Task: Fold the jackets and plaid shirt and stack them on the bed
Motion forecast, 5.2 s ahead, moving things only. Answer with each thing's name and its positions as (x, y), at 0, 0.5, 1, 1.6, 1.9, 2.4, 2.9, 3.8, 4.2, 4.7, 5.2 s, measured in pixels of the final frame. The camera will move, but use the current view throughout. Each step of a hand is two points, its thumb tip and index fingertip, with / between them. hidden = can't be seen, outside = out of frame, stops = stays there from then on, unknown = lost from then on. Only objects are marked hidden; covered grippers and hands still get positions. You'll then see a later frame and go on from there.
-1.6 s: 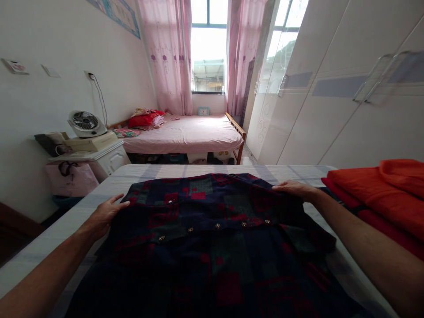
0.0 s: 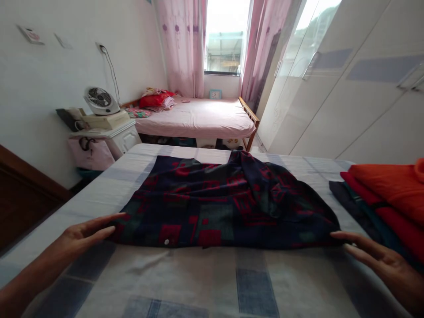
dark navy, red and green plaid shirt: (222, 205) (226, 210) (225, 209) (228, 210) (226, 211) (230, 208) (233, 207) (233, 213) (226, 214) stops
left hand: (114, 230)/(122, 217) (114, 232)/(121, 220) (114, 228)/(120, 220) (148, 235)/(156, 217) (191, 208)/(196, 198) (257, 158)/(255, 154) (256, 163)/(255, 159) (157, 209)/(166, 201) (133, 222)/(142, 217) (127, 225)/(136, 223) (148, 213)/(143, 212)
right hand: (343, 244)/(334, 236) (347, 263)/(339, 246) (356, 271)/(352, 262) (305, 258)/(295, 243) (285, 250)/(278, 248) (287, 247)/(279, 248) (287, 247)/(279, 247) (298, 254)/(289, 242) (314, 239)/(308, 238) (315, 253)/(305, 252) (244, 208)/(239, 201)

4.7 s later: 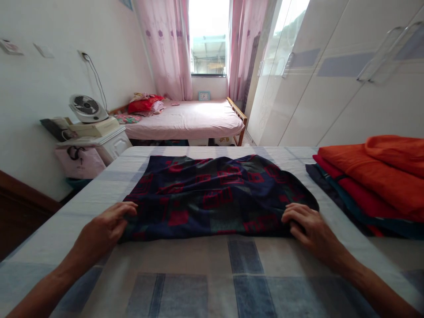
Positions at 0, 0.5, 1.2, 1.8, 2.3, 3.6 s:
dark navy, red and green plaid shirt: (215, 196) (218, 196) (220, 194) (220, 194) (219, 196) (203, 194)
left hand: (128, 214)/(136, 213) (146, 203)/(141, 205) (149, 204)/(150, 202) (155, 203)/(157, 193) (151, 190)/(150, 188) (227, 231)/(237, 211)
right hand: (290, 219)/(283, 220) (232, 191)/(227, 186) (234, 184)/(229, 187) (235, 183)/(229, 187) (236, 180)/(231, 177) (224, 153)/(224, 155)

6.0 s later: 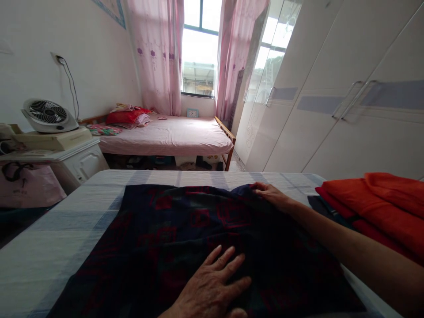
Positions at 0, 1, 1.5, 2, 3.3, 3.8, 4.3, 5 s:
dark navy, red and green plaid shirt: (202, 243) (203, 245) (203, 243) (204, 240) (221, 250) (223, 260) (225, 300) (213, 273)
left hand: outside/(253, 281) (244, 315)/(253, 282) (244, 316)/(254, 281) (244, 316)/(253, 281) (83, 296)/(67, 290) (78, 310)/(82, 285) outside (138, 208)/(138, 209)
right hand: (250, 193)/(247, 191) (253, 201)/(256, 206) (255, 177)/(252, 177) (253, 154)/(246, 149) (322, 255)/(317, 256) (334, 255)/(331, 230) (375, 309)/(365, 277) (303, 236)/(299, 221)

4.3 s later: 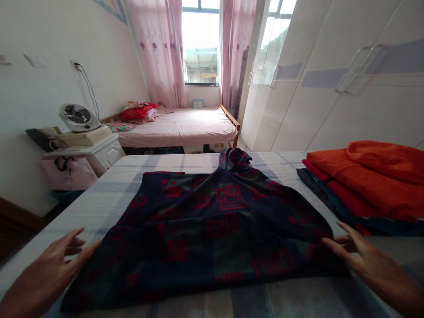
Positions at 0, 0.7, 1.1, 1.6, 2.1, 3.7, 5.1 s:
dark navy, red and green plaid shirt: (212, 228) (208, 220) (206, 217) (207, 216) (206, 217) (204, 219) (208, 236)
left hand: (99, 240)/(96, 231) (152, 178)/(153, 180) (146, 173)/(148, 172) (142, 177)/(145, 173) (151, 178)/(153, 177) (155, 180)/(158, 175) (134, 195)/(135, 193)
right hand: (326, 238)/(329, 223) (283, 197)/(284, 188) (282, 198)/(284, 189) (282, 191)/(282, 185) (264, 182)/(263, 180) (239, 164)/(241, 164) (281, 200)/(274, 194)

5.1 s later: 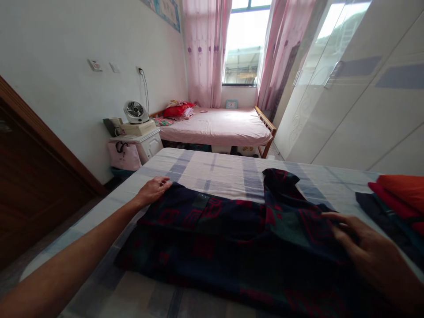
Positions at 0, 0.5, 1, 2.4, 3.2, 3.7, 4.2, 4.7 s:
dark navy, red and green plaid shirt: (235, 243) (234, 242) (229, 241) (234, 247) (239, 238) (242, 240) (239, 244) (250, 243)
left hand: (172, 184)/(172, 182) (179, 189)/(181, 182) (173, 183)/(169, 180) (226, 205)/(227, 199) (187, 191)/(188, 187) (208, 190)/(204, 195) (177, 184)/(173, 189) (232, 291)/(255, 251)
right hand: (333, 228)/(323, 217) (302, 213)/(298, 203) (308, 206)/(311, 199) (330, 211)/(320, 203) (328, 205)/(322, 204) (328, 207)/(322, 206) (324, 212)/(318, 213) (333, 218)/(319, 213)

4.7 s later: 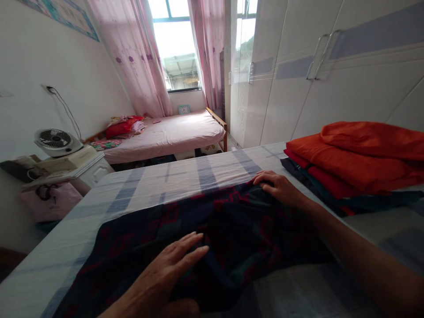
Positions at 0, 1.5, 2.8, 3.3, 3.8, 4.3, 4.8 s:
dark navy, red and green plaid shirt: (202, 240) (204, 247) (204, 239) (205, 240) (198, 241) (194, 242) (107, 297)
left hand: (190, 299)/(204, 247) (136, 234)/(135, 221) (160, 236)/(160, 220) (180, 243)/(183, 223) (232, 248)/(227, 223) (227, 241)/(224, 218) (121, 297)/(132, 281)
right hand: (263, 187)/(254, 187) (260, 190)/(255, 193) (240, 212)/(235, 199) (301, 198)/(314, 191) unknown

